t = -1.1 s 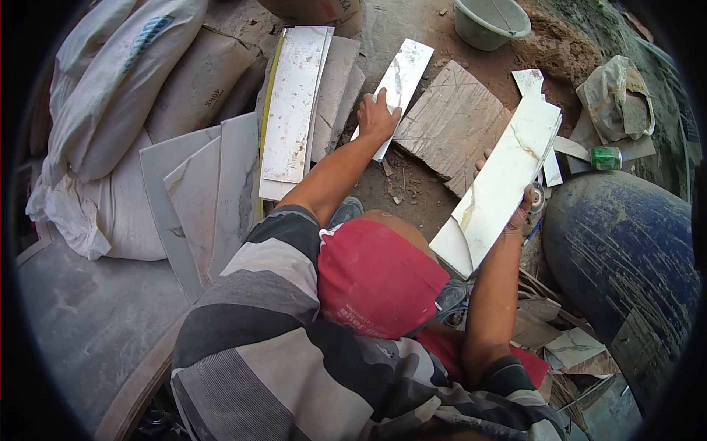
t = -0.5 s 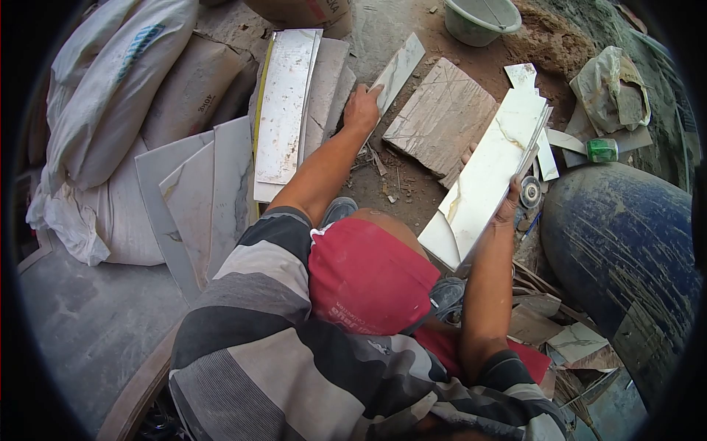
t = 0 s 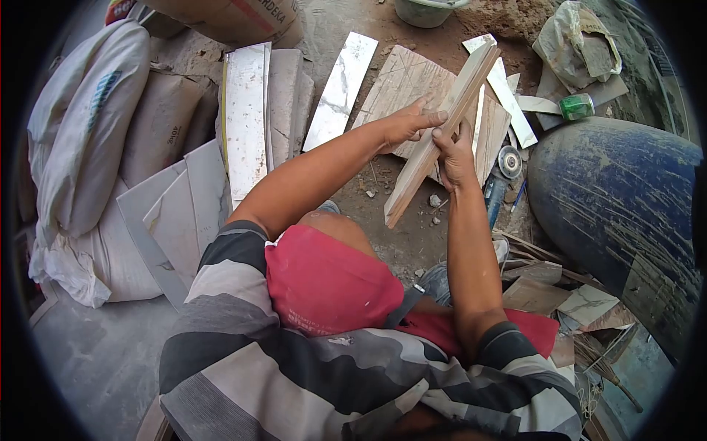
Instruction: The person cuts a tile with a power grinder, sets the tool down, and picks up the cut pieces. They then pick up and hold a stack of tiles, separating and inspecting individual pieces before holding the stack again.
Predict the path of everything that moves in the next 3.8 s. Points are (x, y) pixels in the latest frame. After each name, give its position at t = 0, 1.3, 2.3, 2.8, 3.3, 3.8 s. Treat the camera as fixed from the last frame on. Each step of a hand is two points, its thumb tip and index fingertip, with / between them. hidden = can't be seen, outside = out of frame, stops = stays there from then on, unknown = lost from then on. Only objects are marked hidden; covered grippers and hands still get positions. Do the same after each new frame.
stack of long marble-look tiles: (442, 132) (443, 136) (242, 117) (238, 135) (218, 141) (222, 125)
white tile strip with gold veins: hidden (352, 84) (341, 95) stops
left hand: (446, 118)/(428, 96) (373, 93)/(347, 63) (264, 163)/(217, 136) (260, 153)/(217, 132) (234, 151)/(208, 128) (242, 151)/(205, 126)
right hand: (433, 131)/(448, 111) (434, 136)/(454, 116) (382, 112)/(391, 92) (349, 139)/(350, 123) (340, 152)/(343, 145) (255, 179)/(277, 162)

